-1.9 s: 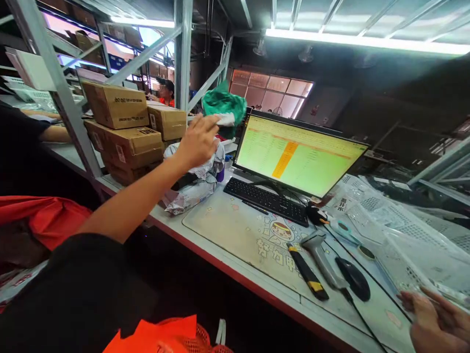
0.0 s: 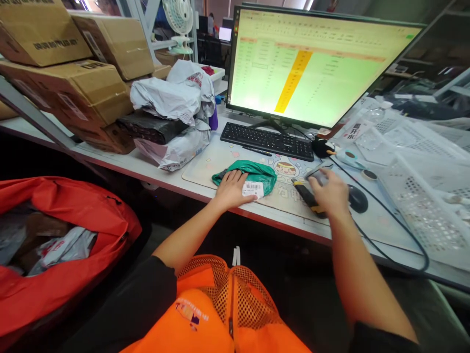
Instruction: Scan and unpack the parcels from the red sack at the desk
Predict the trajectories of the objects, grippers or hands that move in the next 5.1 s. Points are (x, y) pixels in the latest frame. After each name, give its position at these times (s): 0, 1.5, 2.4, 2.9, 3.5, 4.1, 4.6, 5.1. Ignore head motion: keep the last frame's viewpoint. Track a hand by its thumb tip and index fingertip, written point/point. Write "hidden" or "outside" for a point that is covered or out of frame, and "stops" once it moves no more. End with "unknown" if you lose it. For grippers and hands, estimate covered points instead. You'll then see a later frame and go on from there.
green plastic mailer bag: (249, 177) (249, 176) (244, 168) (243, 172) (247, 174) (236, 171) (240, 170) (235, 173)
gray barcode scanner: (320, 177) (323, 160) (330, 186) stops
black and yellow utility knife: (307, 196) (307, 196) (302, 181) (278, 192) (302, 194) (310, 203) stops
left hand: (254, 197)/(246, 174) (255, 196)/(247, 174) (237, 176)/(243, 167) (225, 174)/(231, 171) (229, 169)/(227, 166) (239, 174)/(239, 178) (245, 176)/(244, 186) (223, 183)/(223, 183)
right hand: (306, 178)/(313, 170) (310, 160)/(314, 154) (294, 181)/(297, 173) (277, 194)/(268, 182) (303, 198)/(301, 188) (244, 174)/(241, 168) (253, 164)/(251, 159) (252, 170)/(250, 167)

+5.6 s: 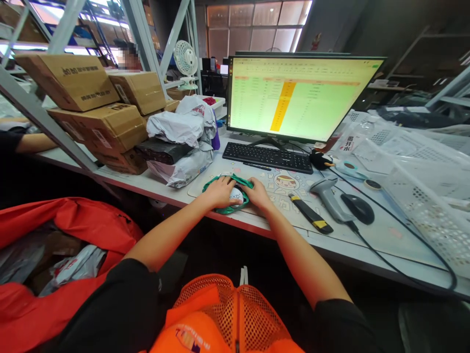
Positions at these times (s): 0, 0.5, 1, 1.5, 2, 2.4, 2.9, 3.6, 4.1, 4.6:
green plastic mailer bag: (231, 192) (232, 193) (243, 190) (244, 196) (242, 196) (244, 196) (245, 195) (245, 202) (255, 199) (255, 199)
black and yellow utility knife: (311, 214) (311, 214) (311, 214) (302, 206) (248, 202) (300, 206) (306, 216) stops
round white cosmetic compact: (236, 196) (235, 199) (241, 197) (244, 198) (243, 197) (243, 199) (245, 200) (248, 202) (256, 206) (257, 205)
left hand: (239, 202)/(236, 187) (241, 206)/(232, 184) (244, 210)/(241, 186) (245, 204)/(241, 186) (246, 205)/(242, 187) (245, 203)/(241, 189) (240, 190)/(238, 193) (239, 190)/(236, 193) (244, 209)/(247, 198) (248, 210)/(247, 209)
right hand: (241, 186)/(246, 187) (236, 191)/(240, 184) (251, 181)/(253, 181) (304, 208)/(306, 202) (250, 203)/(247, 201) (297, 206)/(296, 199) (247, 200)/(257, 189) (247, 201)/(253, 190) (266, 197)/(269, 196) (270, 198)/(270, 196)

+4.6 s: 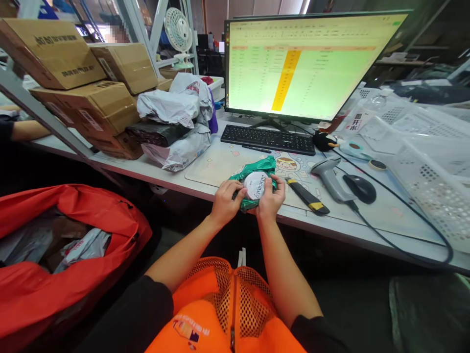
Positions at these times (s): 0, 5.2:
round white cosmetic compact: (256, 185) (244, 168)
left hand: (247, 190)/(245, 190) (247, 168)/(237, 162)

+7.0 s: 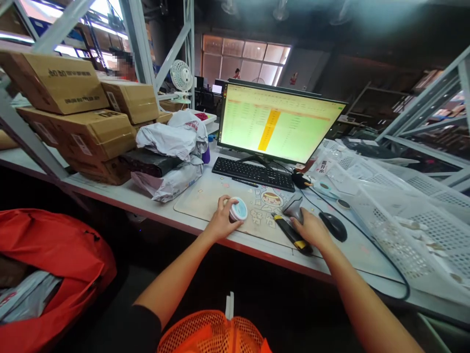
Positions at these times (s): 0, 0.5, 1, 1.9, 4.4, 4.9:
gray barcode scanner: (295, 208) (302, 218) stops
black computer mouse: (333, 226) (328, 220) (331, 221) (332, 222) (346, 230) (346, 230)
light gray mailer with label: (167, 140) (167, 140) (167, 140) (167, 140) (169, 137) (214, 184)
left hand: (240, 223)/(238, 204) (232, 205)/(225, 196) (228, 200)/(223, 196) (227, 201)/(224, 196) (174, 131)/(164, 137) (187, 153)/(190, 160)
right hand: (296, 215)/(302, 209) (322, 218)/(325, 209) (326, 220)/(327, 213) (328, 221)/(327, 215) unknown

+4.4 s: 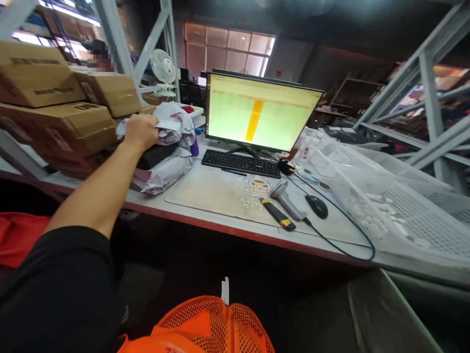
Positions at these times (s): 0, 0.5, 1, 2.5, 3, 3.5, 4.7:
gray barcode scanner: (287, 201) (287, 201) (287, 201) (291, 178) (278, 176) (287, 191) (290, 193)
light gray mailer with label: (156, 129) (204, 172) (213, 201) (218, 197) (217, 197) (214, 197) (207, 192)
left hand: (160, 122)/(151, 129) (175, 143)/(178, 150) (197, 185)/(195, 188) (203, 180)/(203, 178) (200, 180)/(201, 180) (197, 182)/(197, 185) (186, 177)/(189, 178)

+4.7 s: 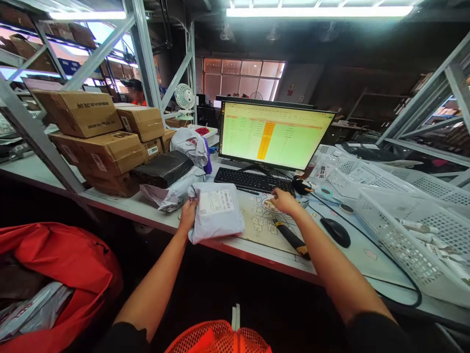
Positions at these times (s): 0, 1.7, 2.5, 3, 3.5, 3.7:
gray barcode scanner: (310, 213) (310, 213) (310, 213) (310, 213) (310, 213) (303, 219)
light gray mailer with label: (217, 211) (241, 221) (226, 273) hidden hidden hidden
pink beauty product box: hidden hidden (223, 323) (244, 287) (239, 201) (247, 206)
left hand: (198, 196)/(200, 197) (240, 216)/(237, 217) (215, 315)/(217, 256) (208, 263)/(219, 239) (234, 219)/(221, 196) (238, 225)/(235, 203)
right hand: (273, 202)/(273, 197) (242, 205)/(239, 196) (235, 278)/(236, 287) unknown

